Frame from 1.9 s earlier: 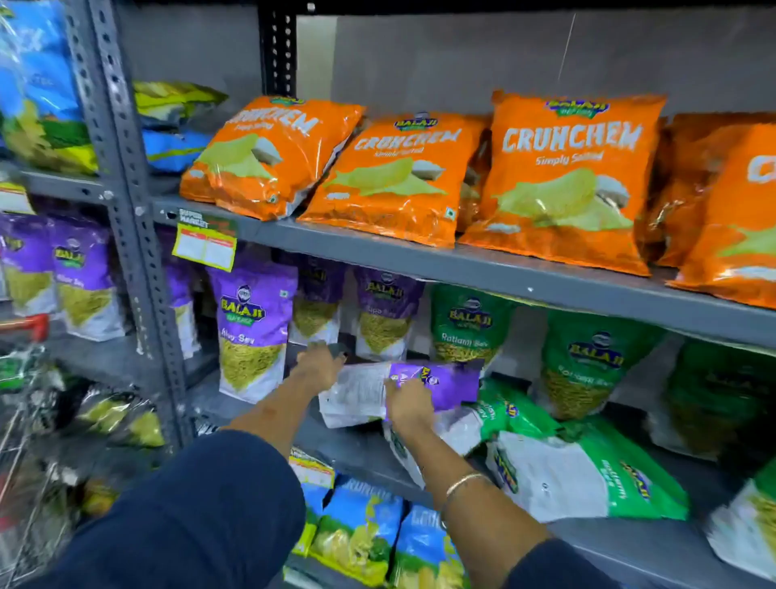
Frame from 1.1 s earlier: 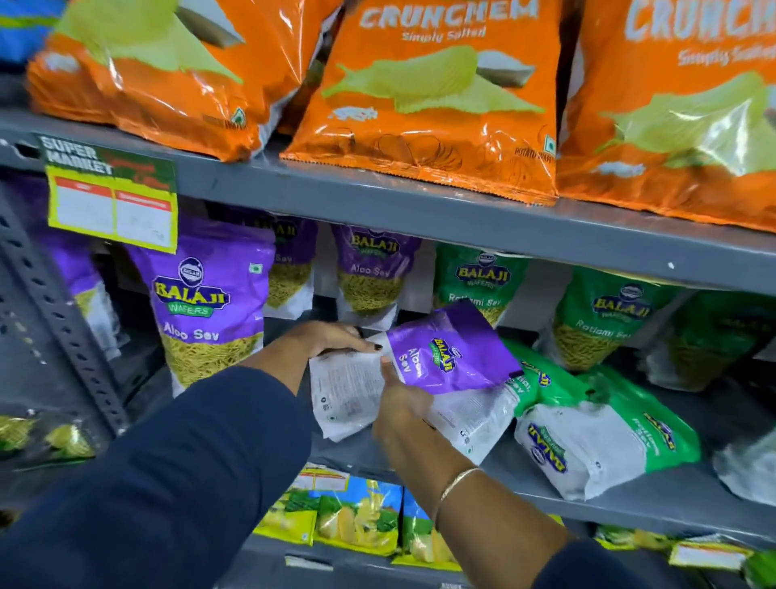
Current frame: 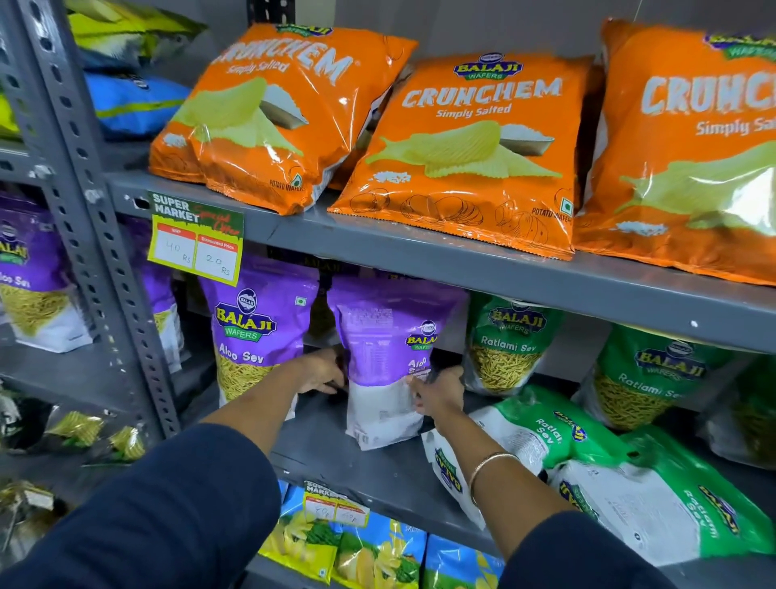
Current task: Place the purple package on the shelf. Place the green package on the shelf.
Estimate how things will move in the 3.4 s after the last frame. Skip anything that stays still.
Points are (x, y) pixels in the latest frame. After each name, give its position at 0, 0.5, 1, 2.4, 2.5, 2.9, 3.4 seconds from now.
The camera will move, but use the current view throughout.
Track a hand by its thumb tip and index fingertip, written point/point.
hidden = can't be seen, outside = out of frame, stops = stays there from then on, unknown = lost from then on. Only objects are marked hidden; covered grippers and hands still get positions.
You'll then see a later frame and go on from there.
green Balaji Ratlami Sev pouch: (514, 443) (514, 443) (514, 443) (515, 455) (521, 446) (534, 400) (514, 396)
left hand: (341, 388)/(358, 372) (367, 395)/(375, 357) (371, 383)/(371, 358) (493, 432)/(485, 445) (498, 435)/(496, 448) (504, 423)/(504, 399) (464, 415)/(478, 399)
right hand: (406, 383)/(434, 376) (396, 409)/(423, 373) (425, 390)/(426, 375) (510, 446)/(523, 456) (519, 448)/(531, 455) (538, 424)/(562, 397) (530, 422)/(555, 428)

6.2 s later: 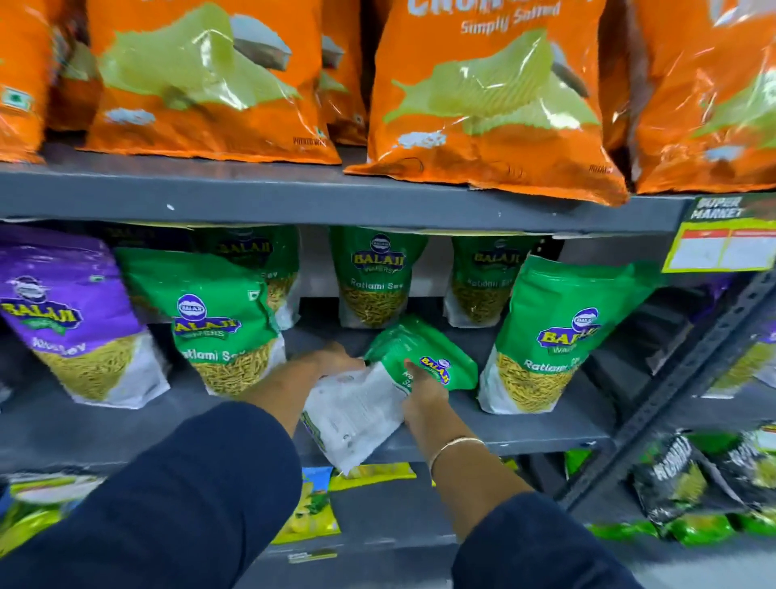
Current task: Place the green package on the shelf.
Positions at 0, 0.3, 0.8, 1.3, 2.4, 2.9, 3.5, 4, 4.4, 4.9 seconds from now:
green Balaji Ratlami Sev pouch: (384, 391) (386, 375) (374, 317) (376, 326) (393, 325) (387, 323) (391, 320) (406, 333) (419, 331) (419, 331)
left hand: (377, 365)/(346, 370) (373, 355)/(352, 371) (353, 329)/(341, 313) (349, 355)/(352, 334) (373, 372)/(351, 316) (374, 369)/(355, 323) (384, 369)/(351, 321) (395, 379)/(364, 328) (298, 420)/(285, 433) (223, 383)/(216, 342)
right hand: (408, 366)/(410, 376) (395, 359)/(407, 357) (388, 324)/(400, 303) (397, 347)/(414, 338) (397, 371)/(403, 342) (372, 251)/(385, 239) (398, 327)/(442, 296) (409, 353)/(429, 337) (342, 428)/(369, 441) (211, 355)/(258, 326)

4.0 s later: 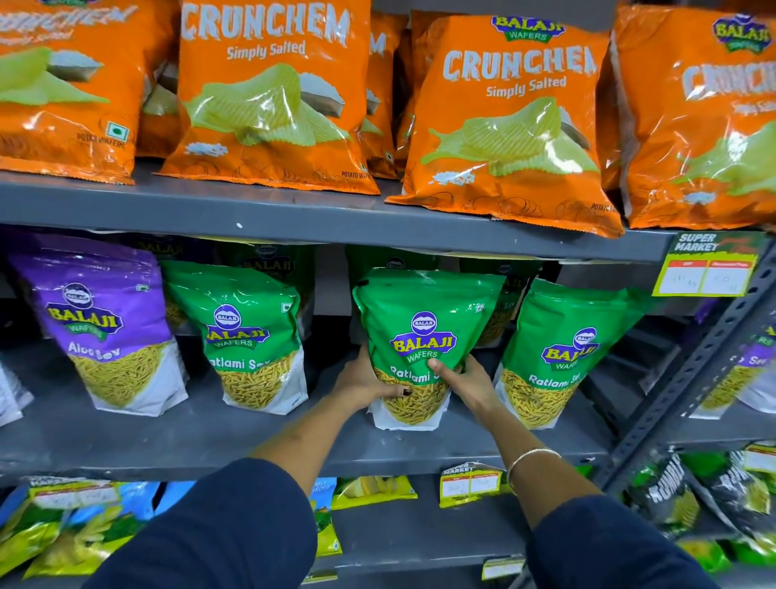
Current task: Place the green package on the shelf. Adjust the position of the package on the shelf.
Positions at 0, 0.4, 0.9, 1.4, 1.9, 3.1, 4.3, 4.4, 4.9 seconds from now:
purple Balaji Aloo Sev pouch: (103, 328) (103, 328) (103, 328) (103, 328) (103, 328) (80, 343) stops
green Balaji Ratlami Sev pouch: (244, 338) (244, 338) (245, 339) (245, 356) (249, 358) (244, 356) (244, 356) (242, 359) (191, 365)
left hand: (409, 391)/(379, 344) (317, 429)/(306, 440) (247, 391)/(238, 353) (261, 408)/(242, 362) (261, 416)/(234, 369) (55, 400)/(74, 363) (202, 431)/(197, 409) (231, 419)/(224, 378) (229, 417)/(227, 368)
right hand: (423, 366)/(439, 353) (360, 436)/(384, 450) (241, 362)/(280, 338) (241, 287)/(267, 274) (210, 279)/(223, 259) (97, 280)/(114, 288) (305, 439)/(318, 434) (291, 425)/(324, 394) (241, 284)/(276, 252)

